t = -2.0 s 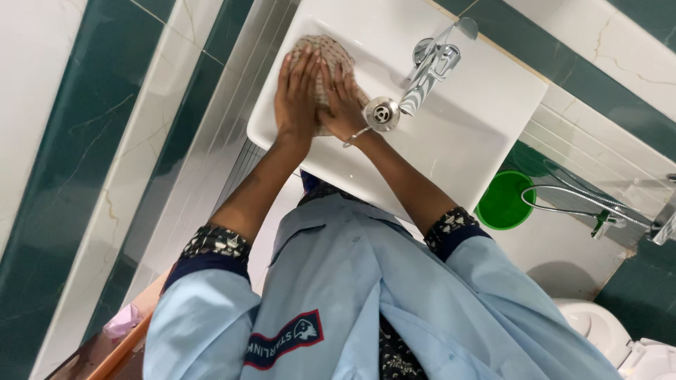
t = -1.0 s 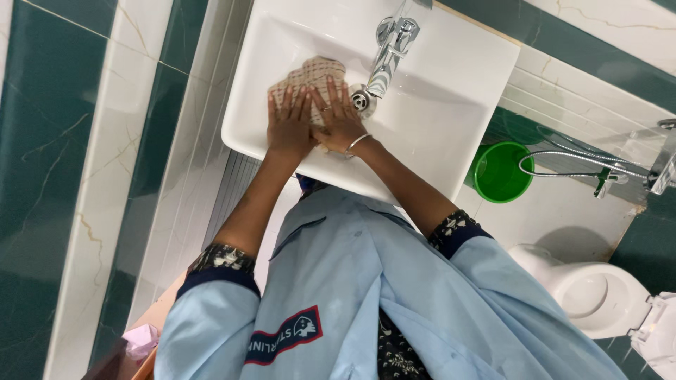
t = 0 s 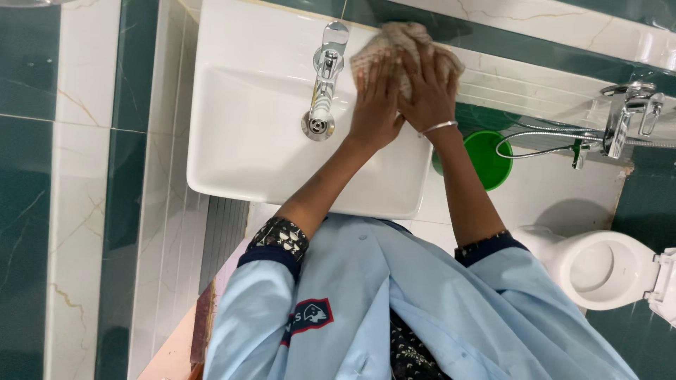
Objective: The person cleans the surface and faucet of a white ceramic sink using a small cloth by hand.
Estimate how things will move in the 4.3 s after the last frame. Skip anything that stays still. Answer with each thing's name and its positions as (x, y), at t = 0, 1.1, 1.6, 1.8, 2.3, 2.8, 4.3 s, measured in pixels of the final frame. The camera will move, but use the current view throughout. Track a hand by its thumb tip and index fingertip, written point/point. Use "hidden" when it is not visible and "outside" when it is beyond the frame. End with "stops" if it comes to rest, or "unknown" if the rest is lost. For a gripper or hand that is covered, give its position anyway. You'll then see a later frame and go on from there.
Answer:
beige checked cloth: (405, 58) (380, 128) (276, 162) (373, 169) (261, 110) (360, 187) (238, 57)
left hand: (403, 115)/(394, 65) (375, 180)/(368, 132) (298, 199)/(267, 158) (383, 213)/(372, 169) (274, 156)/(259, 103) (381, 221)/(357, 171) (240, 80)/(215, 51)
right hand: (393, 95)/(407, 56) (357, 162)/(372, 117) (289, 187)/(280, 169) (378, 196)/(376, 171) (260, 152)/(256, 112) (370, 220)/(359, 190) (237, 91)/(229, 52)

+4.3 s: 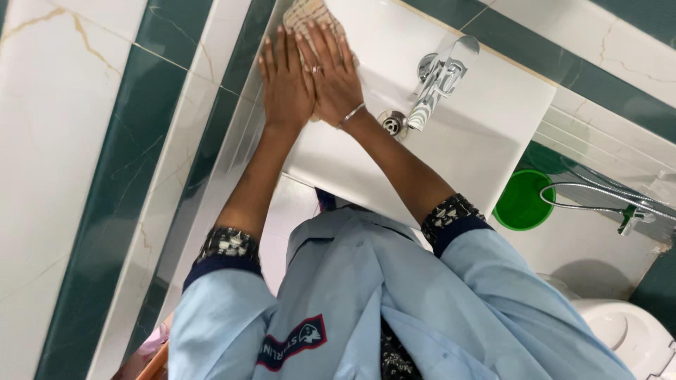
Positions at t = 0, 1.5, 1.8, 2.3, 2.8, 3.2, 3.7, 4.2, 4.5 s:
beige checked cloth: (314, 42) (430, 180) (359, 115) (448, 206) (482, 77) (493, 87) (506, 132) (328, 91) (396, 188)
left hand: (310, 64)/(293, 31) (437, 202)/(425, 173) (367, 145)/(357, 104) (465, 222)/(444, 190) (463, 124)/(463, 80) (467, 132)/(472, 95) (474, 173)/(492, 142) (324, 126)/(310, 98) (400, 206)/(394, 169)
right hand: (304, 75)/(308, 35) (428, 216)/(431, 177) (354, 160)/(364, 109) (455, 238)/(457, 217) (451, 129)/(465, 71) (459, 124)/(474, 75) (471, 167)/(506, 134) (306, 154)/(317, 89) (396, 228)/(397, 187)

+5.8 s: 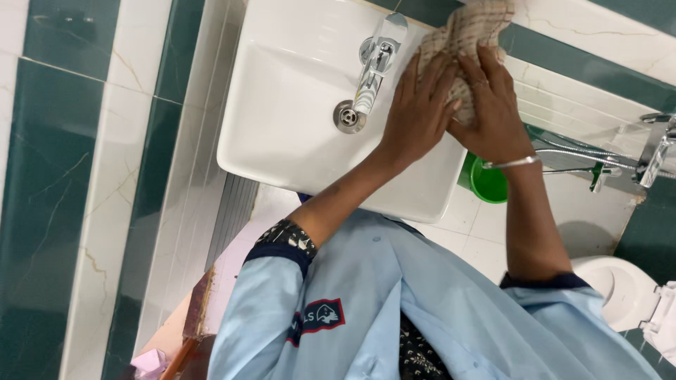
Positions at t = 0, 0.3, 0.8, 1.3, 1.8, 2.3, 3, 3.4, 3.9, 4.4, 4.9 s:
beige checked cloth: (465, 53) (428, 84) (308, 24) (260, 81) (371, 139) (271, 136) (284, 92) (336, 171) (443, 55) (466, 97) (470, 78)
left hand: (448, 103)/(447, 66) (403, 130)/(403, 89) (324, 37)/(314, 4) (290, 112)/(272, 77) (376, 163)/(374, 133) (295, 161)/(273, 134) (299, 132)/(288, 93) (356, 191)/(339, 164) (416, 119)/(415, 69) (434, 155)/(448, 112) (443, 145)/(459, 98)
right hand: (448, 116)/(463, 58) (395, 128)/(417, 83) (317, 36)/(325, 2) (287, 109)/(278, 74) (373, 164)/(377, 135) (292, 172)/(283, 142) (293, 136)/(296, 91) (364, 196)/(346, 173) (413, 109)/(418, 49) (442, 124)/(461, 93) (445, 108)/(473, 70)

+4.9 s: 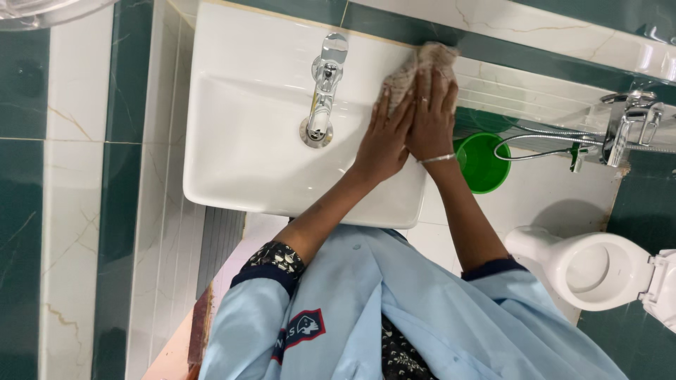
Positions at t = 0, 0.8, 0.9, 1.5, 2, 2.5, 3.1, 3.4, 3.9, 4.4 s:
beige checked cloth: (420, 80) (257, 42) (239, 45) (343, 146) (262, 107) (219, 169) (329, 130) (245, 139) (389, 92) (425, 78)
left hand: (407, 146)/(412, 101) (256, 65)/(238, 33) (241, 73)/(216, 41) (360, 185)/(344, 144) (274, 144)/(258, 103) (257, 190)/(220, 173) (332, 158)/(324, 122) (274, 180)/(243, 145) (406, 152)/(385, 104) (411, 143)/(415, 98)
right hand: (403, 111)/(422, 72) (251, 54)/(249, 21) (229, 61)/(222, 29) (359, 171)/(355, 140) (263, 133)/(268, 101) (261, 196)/(228, 165) (314, 157)/(320, 119) (263, 180)/(244, 140) (401, 144)/(398, 99) (409, 112)/(426, 74)

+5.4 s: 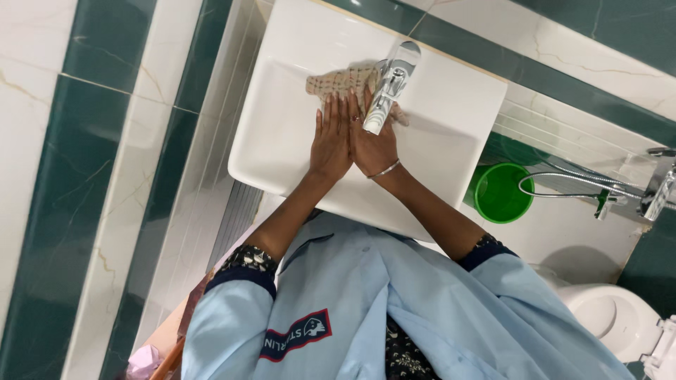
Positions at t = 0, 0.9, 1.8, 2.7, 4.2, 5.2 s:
beige checked cloth: (354, 93) (313, 118) (272, 134) (276, 100) (431, 83) (338, 51)
left hand: (352, 136)/(342, 101) (335, 152)/(320, 112) (301, 178)/(273, 142) (279, 153)/(273, 114) (395, 147)/(392, 100) (333, 99)/(331, 64)
right hand: (354, 126)/(353, 94) (331, 142)/(324, 111) (295, 179)/(279, 138) (277, 148)/(279, 99) (391, 106)/(405, 59) (343, 69)/(337, 36)

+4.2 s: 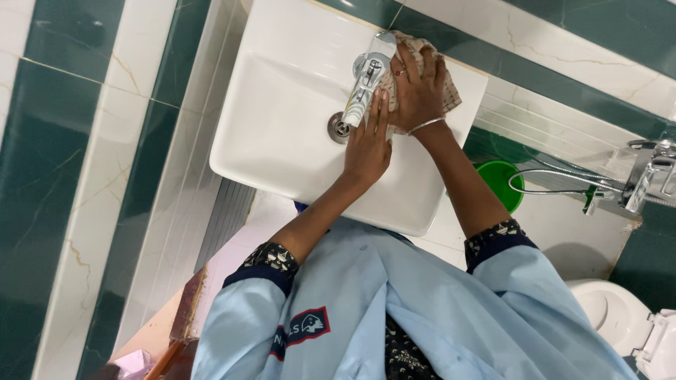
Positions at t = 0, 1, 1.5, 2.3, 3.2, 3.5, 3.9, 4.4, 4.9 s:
beige checked cloth: (420, 80) (328, 48) (273, 76) (294, 105) (333, 118) (286, 155) (374, 139) (273, 160) (338, 119)
left hand: (385, 144)/(382, 97) (323, 96)/(321, 61) (288, 128)/(272, 90) (289, 140)/(287, 103) (338, 152)/(330, 122) (306, 187)/(287, 163) (382, 172)/(373, 142) (301, 202)/(281, 176) (350, 155)/(340, 125)
right hand: (381, 103)/(395, 56) (333, 65)/(327, 33) (276, 97)/(265, 65) (291, 130)/(294, 94) (329, 146)/(333, 110) (312, 189)/(292, 176) (377, 160)/(375, 129) (295, 192)/(280, 164) (344, 153)/(343, 115)

